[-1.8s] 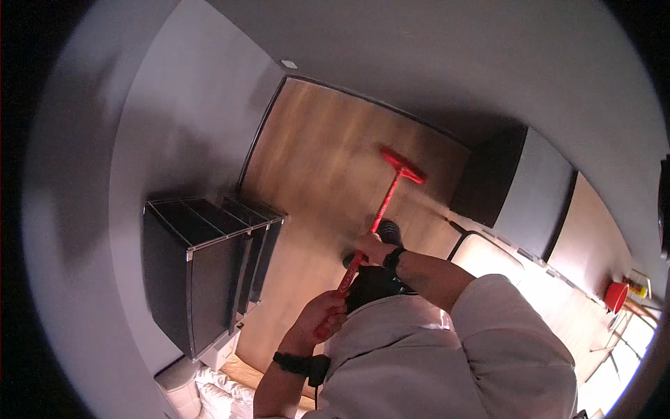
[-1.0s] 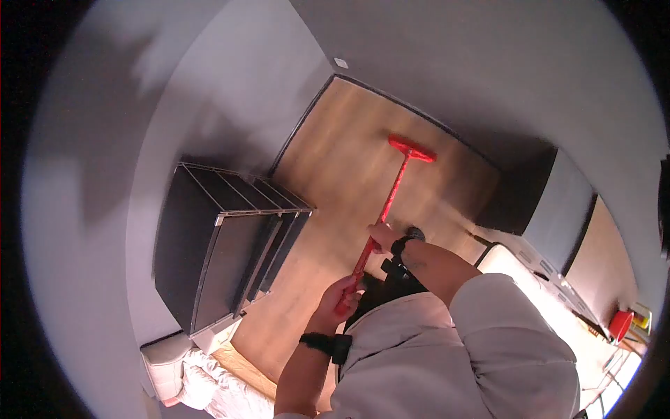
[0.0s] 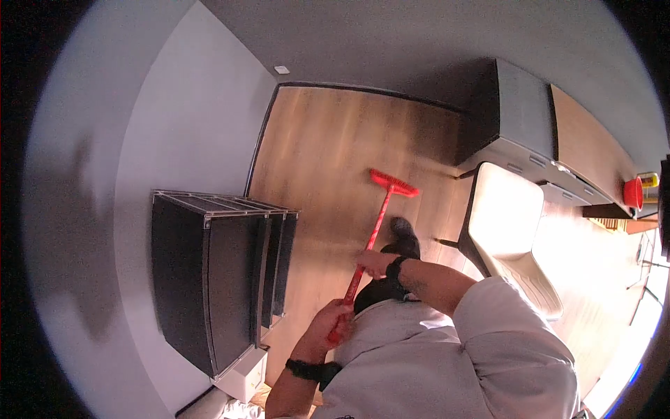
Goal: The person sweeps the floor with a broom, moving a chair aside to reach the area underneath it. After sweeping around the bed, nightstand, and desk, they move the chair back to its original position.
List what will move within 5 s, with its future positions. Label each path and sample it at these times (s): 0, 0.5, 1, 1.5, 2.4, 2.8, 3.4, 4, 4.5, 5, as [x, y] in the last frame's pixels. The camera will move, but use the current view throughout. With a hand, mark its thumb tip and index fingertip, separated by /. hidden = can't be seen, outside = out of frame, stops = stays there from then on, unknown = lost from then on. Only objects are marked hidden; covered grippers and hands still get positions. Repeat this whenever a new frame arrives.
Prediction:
red broom: [377, 227] [432, 212] [430, 224] [437, 236] [401, 247] [375, 252] [361, 253] [348, 221] [339, 231] [330, 268]
left hand: [352, 307]/[354, 304] [397, 288]/[398, 288] [409, 308]/[405, 305] [421, 316]/[416, 312] [397, 337]/[400, 334] [380, 343]/[383, 339] [363, 342]/[369, 338] [355, 303]/[362, 298] [356, 317]/[357, 316] [350, 349]/[353, 345]
right hand: [358, 269]/[362, 267] [402, 242]/[407, 250] [399, 275]/[401, 275] [408, 281]/[414, 285] [381, 291]/[390, 293] [368, 290]/[375, 294] [355, 294]/[364, 296] [345, 266]/[354, 272] [343, 280]/[351, 282] [348, 310]/[350, 308]

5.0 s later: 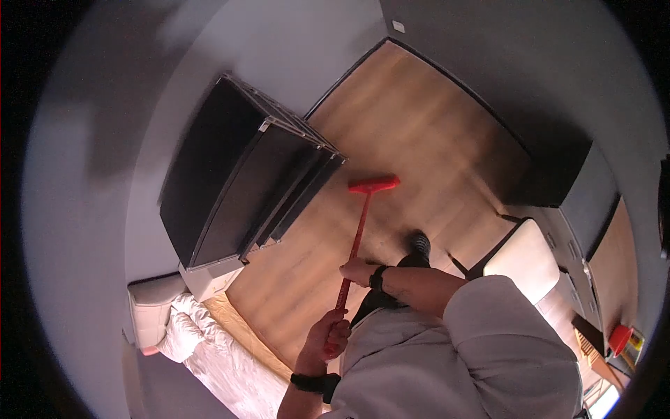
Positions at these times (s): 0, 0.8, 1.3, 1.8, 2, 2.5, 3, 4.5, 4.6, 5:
red broom: [360, 229] [338, 242] [349, 268] [370, 297] [383, 318] [395, 326] [352, 336] [286, 257] [288, 261] [293, 284]
left hand: [340, 314]/[345, 311] [331, 311]/[330, 315] [319, 340]/[317, 340] [328, 373]/[325, 374] [339, 384]/[337, 382] [354, 385]/[350, 385] [320, 387]/[317, 386] [262, 318]/[263, 316] [264, 323]/[266, 322] [263, 363]/[267, 354]
right hand: [350, 275]/[352, 274] [341, 270]/[342, 267] [339, 291]/[341, 285] [345, 315]/[348, 314] [350, 327]/[355, 326] [369, 332]/[370, 332] [340, 333]/[341, 335] [294, 286]/[294, 282] [297, 293]/[296, 289] [301, 327]/[300, 325]

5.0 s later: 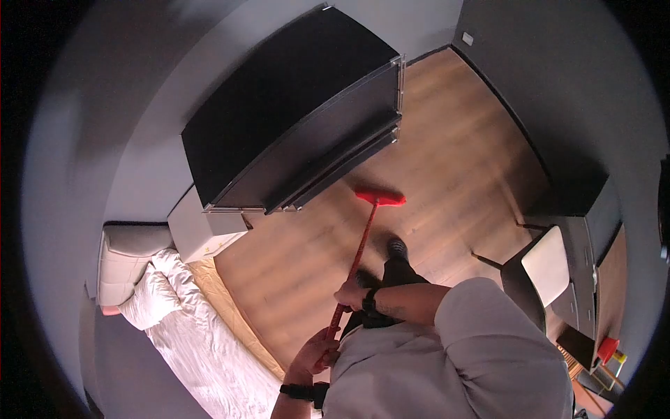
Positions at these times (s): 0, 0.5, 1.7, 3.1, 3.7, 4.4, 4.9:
red broom: [362, 244] [357, 258] [345, 314] [356, 282] [301, 268] [298, 284] [330, 333]
left hand: [337, 344]/[340, 330] [324, 337]/[328, 330] [307, 393]/[311, 383] [325, 348]/[326, 342] [276, 330]/[277, 328] [282, 346]/[281, 346] [301, 389]/[299, 387]
right hand: [340, 304]/[340, 301] [333, 294]/[334, 293] [323, 334]/[326, 337] [333, 298]/[335, 301] [290, 293]/[296, 288] [291, 297]/[294, 298] [309, 333]/[311, 336]

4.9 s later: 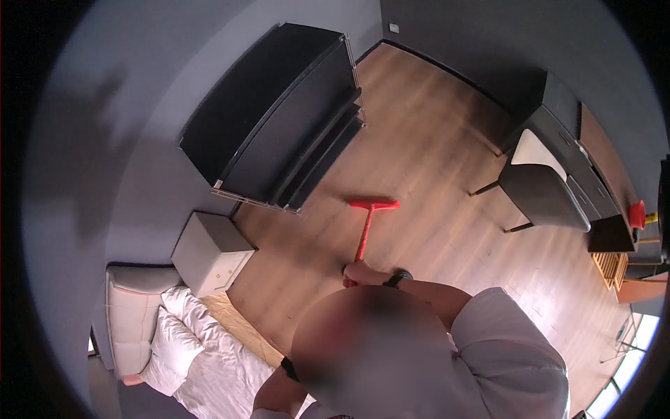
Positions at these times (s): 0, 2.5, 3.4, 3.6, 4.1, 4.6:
red broom: [364, 237] [301, 287] [267, 282] [273, 274] [325, 280] [380, 306]
left hand: [355, 310]/[353, 308] [272, 360]/[277, 355] [265, 327]/[274, 332] [267, 327]/[275, 328] [261, 341]/[264, 339] [301, 340]/[303, 338]
right hand: [343, 270]/[346, 271] [287, 320]/[290, 321] [277, 304]/[281, 299] [280, 304]/[285, 298] [354, 316]/[359, 327] [416, 347]/[421, 358]

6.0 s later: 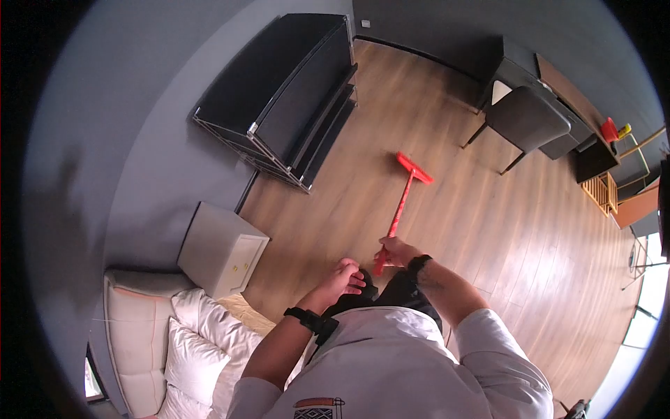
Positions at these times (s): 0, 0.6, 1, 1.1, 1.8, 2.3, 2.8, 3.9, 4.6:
red broom: [401, 208] [376, 223] [355, 228] [346, 223] [316, 214] [325, 214] [393, 200] [307, 248] [278, 283]
left hand: [354, 266]/[358, 269] [346, 277]/[348, 284] [319, 292]/[323, 295] [313, 294]/[315, 295] [307, 284]/[311, 281] [325, 303]/[326, 296] [362, 263]/[359, 264] [292, 321]/[293, 319] [278, 367]/[277, 361]
right hand: [381, 242]/[381, 249] [352, 257]/[354, 261] [327, 277]/[330, 278] [317, 274]/[322, 276] [318, 274]/[317, 273] [314, 279]/[321, 280] [363, 245]/[364, 248] [314, 292]/[312, 289] [277, 332]/[281, 332]

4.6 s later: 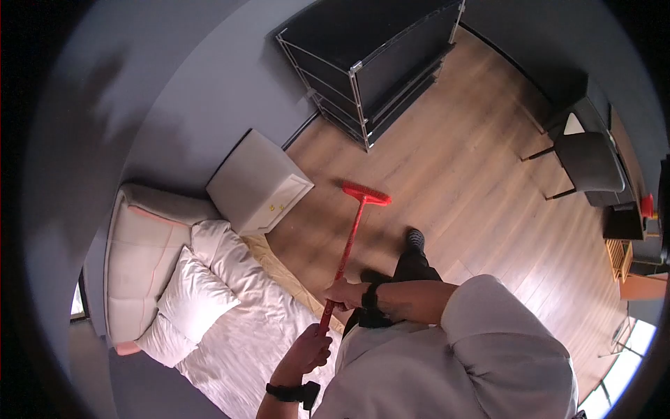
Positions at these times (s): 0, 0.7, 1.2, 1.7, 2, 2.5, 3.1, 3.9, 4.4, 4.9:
red broom: [350, 243] [443, 234] [390, 262] [367, 258] [368, 249] [332, 286] [362, 207] [331, 246] [314, 237] [323, 266]
left hand: [333, 341]/[330, 332] [407, 302]/[403, 297] [348, 339]/[345, 338] [339, 348]/[337, 338] [347, 331]/[343, 329] [321, 374]/[317, 368] [357, 294]/[354, 289] [342, 341]/[338, 333] [346, 314]/[345, 308] [352, 353]/[347, 349]
right hand: [326, 295]/[332, 297] [412, 264]/[416, 270] [357, 296]/[362, 298] [347, 293]/[351, 297] [362, 285]/[363, 285] [323, 324]/[327, 329] [355, 248]/[357, 252] [335, 299]/[338, 303] [335, 284]/[337, 284] [347, 311]/[349, 311]

